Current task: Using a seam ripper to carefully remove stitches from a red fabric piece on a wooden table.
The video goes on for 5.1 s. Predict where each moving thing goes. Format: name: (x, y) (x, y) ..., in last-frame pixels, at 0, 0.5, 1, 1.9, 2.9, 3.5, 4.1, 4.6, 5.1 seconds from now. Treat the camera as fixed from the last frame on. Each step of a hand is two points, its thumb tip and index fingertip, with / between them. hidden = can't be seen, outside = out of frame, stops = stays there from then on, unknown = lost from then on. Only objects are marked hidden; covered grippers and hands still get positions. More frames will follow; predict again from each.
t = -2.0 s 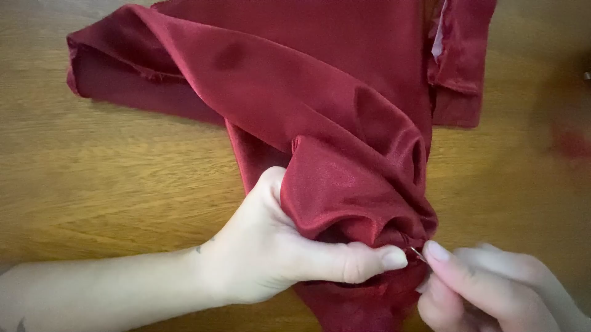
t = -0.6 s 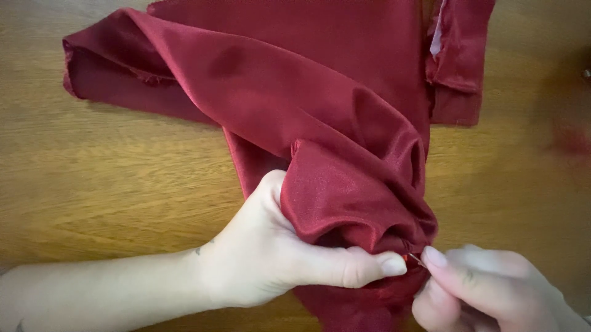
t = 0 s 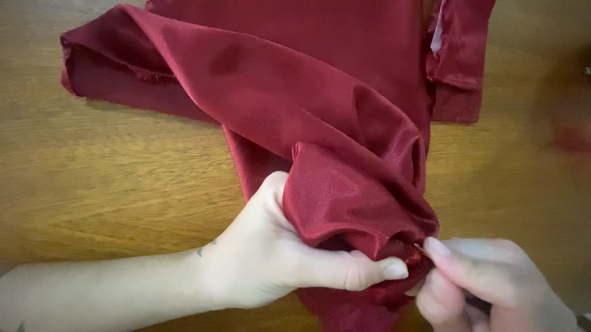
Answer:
green-handled seam ripper: (428, 255) hidden hidden (474, 255) (425, 263) (421, 262) (420, 263) (463, 281) (511, 302)
left hand: (396, 278)/(381, 256) (398, 288)/(385, 272) (394, 288)/(369, 271) (389, 295)/(385, 270) (392, 276)/(361, 266) (393, 275)/(372, 262) (396, 273)/(346, 266) (394, 254)/(330, 254) (397, 270)/(364, 267)
right hand: (427, 243)/(474, 310) (424, 269)/(413, 244) (416, 280)/(404, 241) (430, 270)/(424, 259) (371, 256)/(399, 246) (417, 264)/(420, 244) (426, 269)/(426, 244) (470, 303)/(425, 283) (429, 266)/(449, 227)

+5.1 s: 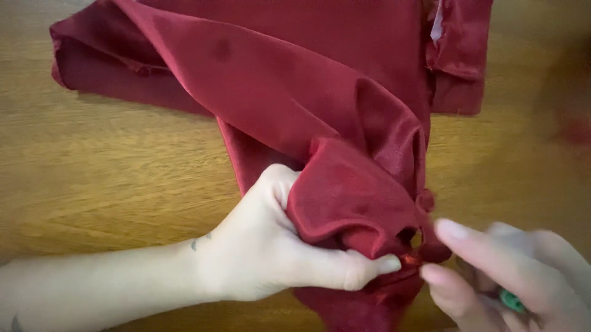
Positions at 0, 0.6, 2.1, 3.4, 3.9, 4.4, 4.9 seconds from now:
green-handled seam ripper: (511, 301) (547, 276) (520, 270) (438, 267) (440, 258) (438, 252) (500, 280)
left hand: (392, 269)/(358, 267) (388, 302)/(395, 278) (395, 272)/(366, 257) (396, 267)/(356, 258) (390, 258)/(381, 245) (389, 257)/(372, 248) (385, 261)/(388, 245)
right hand: (428, 264)/(448, 223) (474, 253)/(454, 247) (517, 285)/(457, 229) (445, 283)/(436, 260) (448, 269)/(450, 239) (438, 270)/(453, 260) (508, 289)/(466, 274)

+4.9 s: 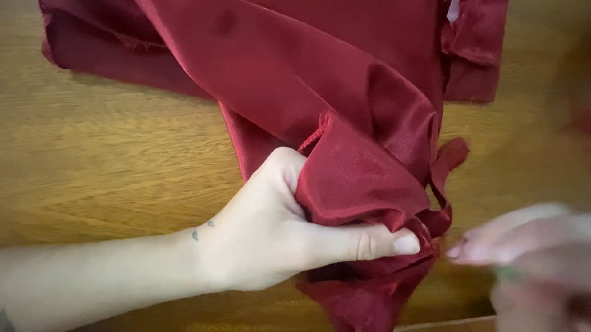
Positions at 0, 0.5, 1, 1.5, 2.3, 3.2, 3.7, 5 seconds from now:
large red satin fabric piece: (339, 109) (339, 108) (357, 148) (369, 183) (356, 180) (356, 202) (371, 245) (368, 238)
green-handled seam ripper: (508, 274) (519, 213) hidden hidden outside outside outside outside
left hand: (400, 254)/(403, 238) (406, 265)/(380, 252) (438, 309)/(419, 228) outside/(464, 327) outside/(363, 293) outside outside outside
right hand: (517, 283)/(473, 267) (457, 226)/(454, 216) (505, 292)/(517, 264) outside outside outside/(460, 329) outside (407, 321)/outside

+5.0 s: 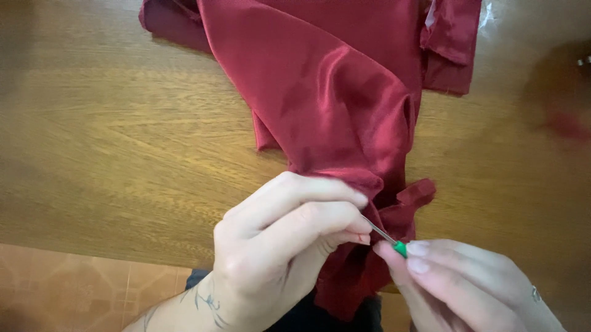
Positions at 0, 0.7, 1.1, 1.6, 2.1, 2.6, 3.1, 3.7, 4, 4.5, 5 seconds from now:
large red satin fabric piece: (332, 115) (338, 109) (350, 110) (332, 120) (333, 123) (335, 117) (334, 123) (340, 165) (330, 164) (332, 140) (334, 123)
green-handled seam ripper: (399, 247) (496, 269) (505, 296) (590, 205) (427, 254) (452, 287) (448, 265) (455, 290) (456, 297) (475, 312) (466, 305)
left hand: (355, 216)/(363, 225) (375, 213)/(371, 229) (404, 243)/(400, 231) (296, 226)/(261, 152) (306, 203)/(306, 203) (327, 295)/(289, 209) (293, 252)/(310, 189) outside/(355, 263) (349, 288)/(349, 259) (343, 256)/(327, 253) (373, 260)/(367, 229)
right hand: (376, 243)/(412, 256) (448, 259)/(473, 200) (444, 259)/(417, 239) (576, 156)/(543, 124) (375, 224)/(384, 235) (355, 282)/(376, 249) (388, 261)/(393, 254) (415, 290)/(406, 275) (401, 275)/(390, 269) (413, 286)/(405, 263) (388, 274)/(405, 257)

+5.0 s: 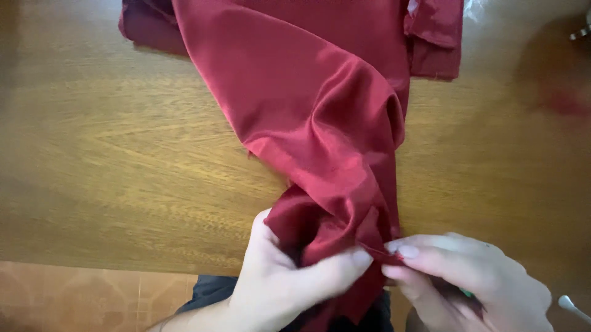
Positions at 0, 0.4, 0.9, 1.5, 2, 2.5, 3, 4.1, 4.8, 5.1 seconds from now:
green-handled seam ripper: (466, 292) (464, 290) (460, 283) (456, 277) (461, 270) (470, 259) hidden (460, 300) (459, 276) (547, 208)
left hand: (365, 253)/(359, 221) (385, 256)/(351, 265) (387, 266)/(356, 261) (390, 261)/(366, 247) (370, 241)/(328, 250) (364, 234)/(356, 221) (378, 260)/(357, 241) (382, 256)/(365, 234) (385, 258)/(353, 248) (378, 254)/(351, 244)
right hand: (386, 266)/(401, 248) (405, 246)/(405, 240) (405, 234)/(409, 234) (407, 243)/(419, 241) (449, 264)/(423, 258) (408, 239)/(420, 220) (401, 252)/(407, 250) (401, 235)/(405, 244) (431, 238)/(433, 234) (494, 239)/(489, 232)

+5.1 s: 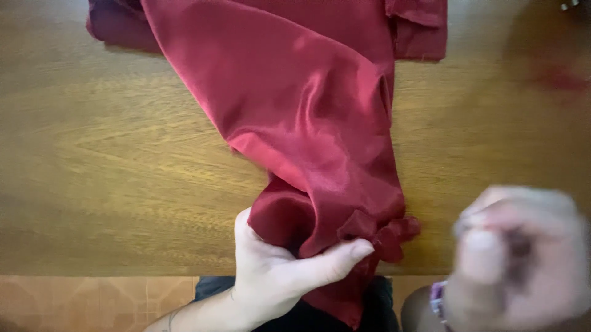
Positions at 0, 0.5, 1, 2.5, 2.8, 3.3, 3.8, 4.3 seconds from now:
large red satin fabric piece: (297, 113) (303, 98) (306, 104) (295, 109) (295, 111) (298, 115) stops
green-handled seam ripper: (539, 190) outside (531, 287) (401, 267) (399, 261) (460, 276) (397, 302) (389, 279)
left hand: (366, 249)/(337, 239) (349, 238)/(333, 210) (360, 239)/(345, 218) (310, 276)/(328, 272) (312, 265)/(324, 270) (339, 249)/(342, 253) (357, 247)/(359, 248) (356, 245)/(355, 247)
right hand: (483, 226)/(479, 219) outside (430, 265)/(432, 225) (351, 275)/(352, 272) (356, 266)/(351, 264) (437, 281)/(430, 221) (362, 302)/(370, 322) (375, 285)/(386, 308)

